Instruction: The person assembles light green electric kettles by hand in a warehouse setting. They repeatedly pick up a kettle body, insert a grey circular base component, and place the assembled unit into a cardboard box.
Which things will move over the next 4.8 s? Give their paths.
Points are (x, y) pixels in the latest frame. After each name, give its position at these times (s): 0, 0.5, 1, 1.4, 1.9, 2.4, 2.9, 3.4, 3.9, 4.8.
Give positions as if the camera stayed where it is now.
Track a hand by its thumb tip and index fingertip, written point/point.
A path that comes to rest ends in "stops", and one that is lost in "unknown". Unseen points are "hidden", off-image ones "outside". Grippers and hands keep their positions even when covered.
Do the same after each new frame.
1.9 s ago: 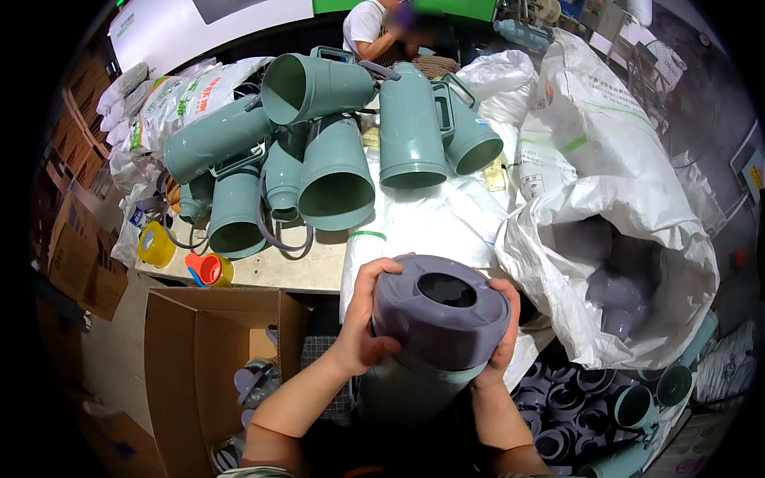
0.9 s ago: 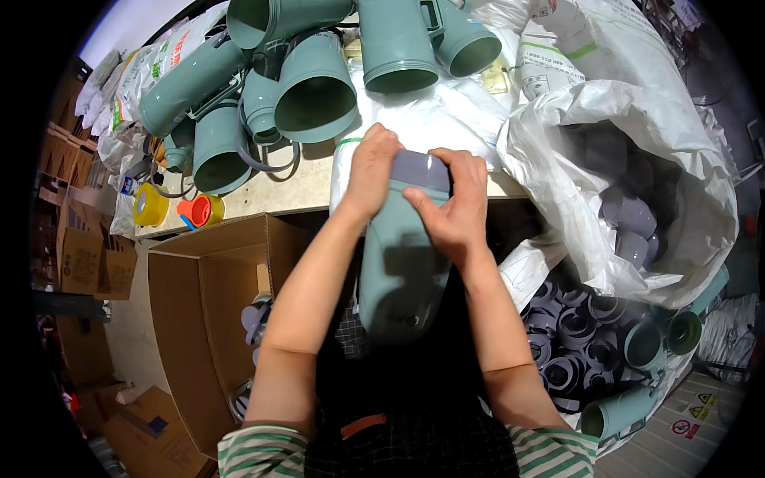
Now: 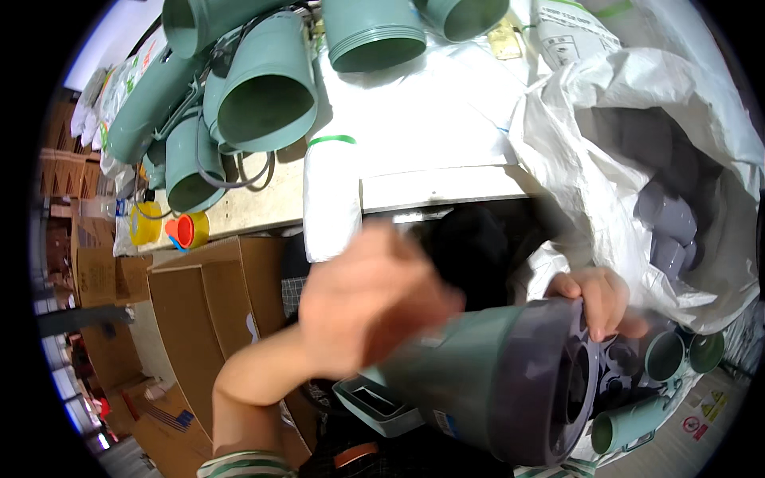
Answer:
light green kettle body: (448, 373) (448, 345) (437, 324) (486, 335) (246, 242) (265, 389) hidden hidden hidden hidden
grey circular base: (550, 380) (557, 349) (547, 306) (533, 262) hidden hidden hidden hidden hidden hidden
clear plastic bag: hidden (425, 123) (452, 152) (523, 236) (232, 225) (265, 389) hidden hidden hidden hidden
light green kettle body: (268, 86) (268, 86) (268, 86) (268, 86) (268, 86) (268, 86) (265, 90) (192, 283) (326, 222) (323, 250)
grey cup-shaped cap: hidden hidden hidden hidden hidden hidden hidden hidden (641, 126) (495, 234)
left hand: (436, 287)/(436, 275) (396, 98)/(403, 113) (425, 201)/(425, 217) (419, 399)/(417, 397) (369, 406)/(373, 398) (226, 387)/(221, 380) (207, 332)/(210, 322) (186, 375)/(184, 367) (208, 310)/(217, 275) (212, 306)/(224, 279)
right hand: (644, 327)/(610, 330) (515, 199)/(507, 187) (512, 210)/(508, 198) (577, 286)/(570, 266) (321, 342)/(313, 334) (314, 321)/(311, 311) (254, 92)/(239, 69) (244, 261)/(223, 186) (644, 159)/(660, 134) (571, 210)/(526, 163)

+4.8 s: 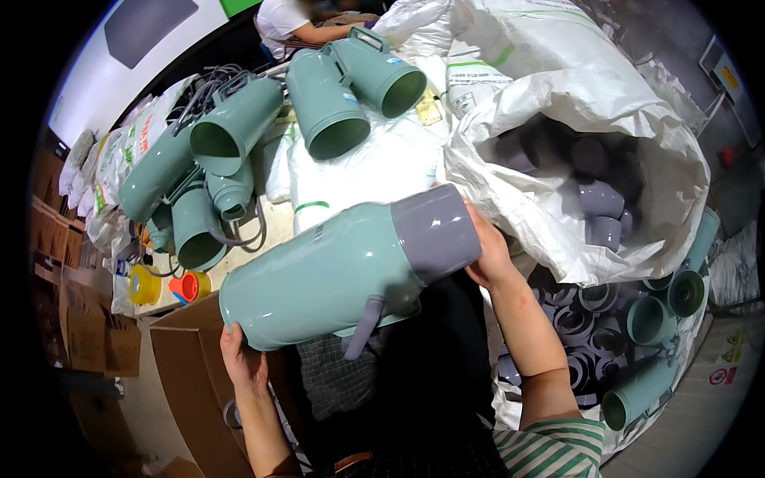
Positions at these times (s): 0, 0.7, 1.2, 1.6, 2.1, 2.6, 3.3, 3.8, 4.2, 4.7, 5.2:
light green kettle body: (320, 277) (358, 305) (387, 289) (400, 299) (367, 338) (372, 347) (380, 327) (403, 329) (405, 342) (419, 333) (396, 264)
grey cup-shaped cap: (435, 233) hidden hidden hidden hidden hidden hidden hidden hidden hidden (356, 372)
grey circular base: hidden hidden (537, 296) (538, 260) (360, 251) (369, 247) (383, 241) (483, 296) (492, 297) (496, 285) (386, 172)
clear plastic bag: hidden hidden hidden hidden hidden hidden hidden (387, 174) (410, 181) (438, 187) (383, 247)
left hand: (232, 321)/(241, 303) (304, 235)/(295, 261) (359, 223)/(352, 218) (378, 244)/(384, 185) (312, 285)/(312, 217) (371, 295)/(337, 237) (315, 241)/(330, 224) (382, 193)/(378, 197) (399, 201)/(410, 211) (386, 247)/(388, 243) (352, 417)/(347, 409)
right hand: (476, 203)/(446, 187) (522, 319)/(523, 315) (529, 311)/(539, 301) (529, 294)/(556, 276) (429, 282)/(421, 208) (381, 295)/(404, 234) (406, 278)/(423, 246) (551, 249)/(532, 246) (424, 227)/(425, 213) (526, 222)/(522, 212) (396, 359)/(394, 338)

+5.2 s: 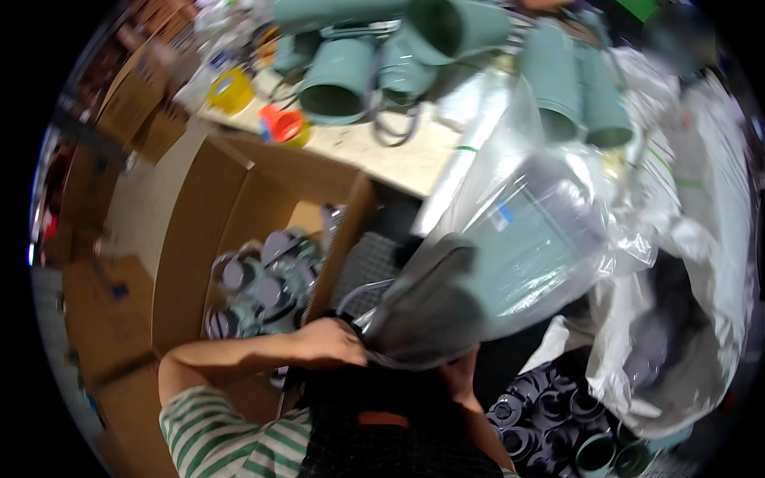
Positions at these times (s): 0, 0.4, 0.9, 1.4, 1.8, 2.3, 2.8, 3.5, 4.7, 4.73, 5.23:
light green kettle body: (502, 263) (213, 210) (254, 268) hidden hidden hidden hidden hidden hidden hidden hidden
grey cup-shaped cap: (400, 329) (259, 301) (245, 251) hidden hidden hidden hidden hidden hidden hidden hidden
clear plastic bag: (514, 245) (219, 235) (254, 268) hidden hidden hidden hidden hidden hidden hidden hidden
light green kettle body: (551, 81) (551, 81) (551, 81) (551, 81) (631, 139) (496, 336) (429, 281) (450, 271) (460, 266) (465, 272) (509, 306)
grey cup-shaped cap: hidden hidden hidden hidden hidden hidden (641, 274) (582, 345) hidden hidden hidden
grey circular base: hidden hidden hidden hidden hidden hidden hidden hidden (472, 401) (473, 400) (626, 318)
bundle of plastic bags with green band: (460, 161) (460, 161) (460, 161) (460, 161) (484, 146) (497, 131) stops
left hand: (365, 367)/(364, 355) (314, 372)/(331, 357) (214, 240)/(224, 236) (255, 202)/(252, 195) (451, 210)/(471, 181) (565, 313)/(587, 264) (374, 220)/(381, 213) (347, 205)/(363, 201) (538, 207)/(508, 207) (541, 209)/(507, 208) (581, 281)/(579, 204)
right hand: (446, 344)/(454, 323) (307, 302)/(299, 285) outside (554, 136)/(576, 103) (691, 174)/(696, 143) (541, 243)/(526, 231) (632, 271)/(651, 275) (587, 370)/(612, 321) (471, 402)/(480, 405) (473, 400)/(483, 402) (587, 352)/(618, 343)

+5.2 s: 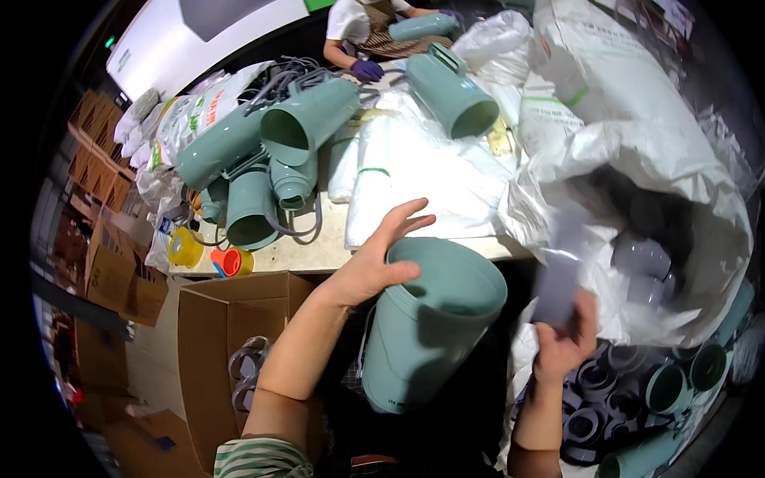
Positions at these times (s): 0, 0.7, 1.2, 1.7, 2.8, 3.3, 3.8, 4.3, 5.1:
light green kettle body: (428, 323) (365, 357) (367, 357) (419, 359) (434, 346) (433, 353) (430, 344) (371, 299) (294, 323)
grey circular base: (559, 265) (420, 276) (414, 279) (516, 349) (521, 331) (525, 344) (523, 306) (373, 203) hidden
clear plastic bag: hidden hidden hidden hidden (416, 228) (389, 241) (466, 239) (381, 298) (294, 323)
left hand: (421, 273)/(428, 202) (400, 314)/(372, 232) (405, 318)/(386, 270) (365, 321)/(368, 333) (440, 245)/(454, 259) (447, 248)/(453, 256) (429, 271)/(434, 254) (371, 448)/(362, 435) (259, 324)/(266, 311)
right hand: (534, 323)/(568, 294) (510, 306)/(489, 245) (414, 329)/(458, 283) (593, 345)/(582, 334) (492, 293)/(488, 285) (511, 328)/(505, 321) (590, 286)/(576, 282) (394, 376)/(405, 350) (424, 337)/(421, 337)

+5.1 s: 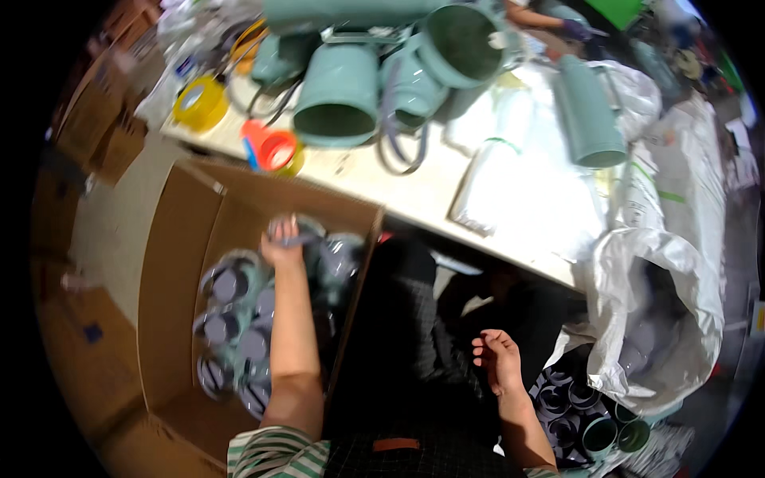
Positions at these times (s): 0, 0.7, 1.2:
light green kettle body: (464, 44) (570, 99) (521, 385)
left hand: (260, 232)/(274, 218) (264, 228)/(256, 215) (577, 400)/(601, 362)
right hand: (490, 331)/(485, 330) (634, 145)/(658, 122) (557, 316)/(544, 307)

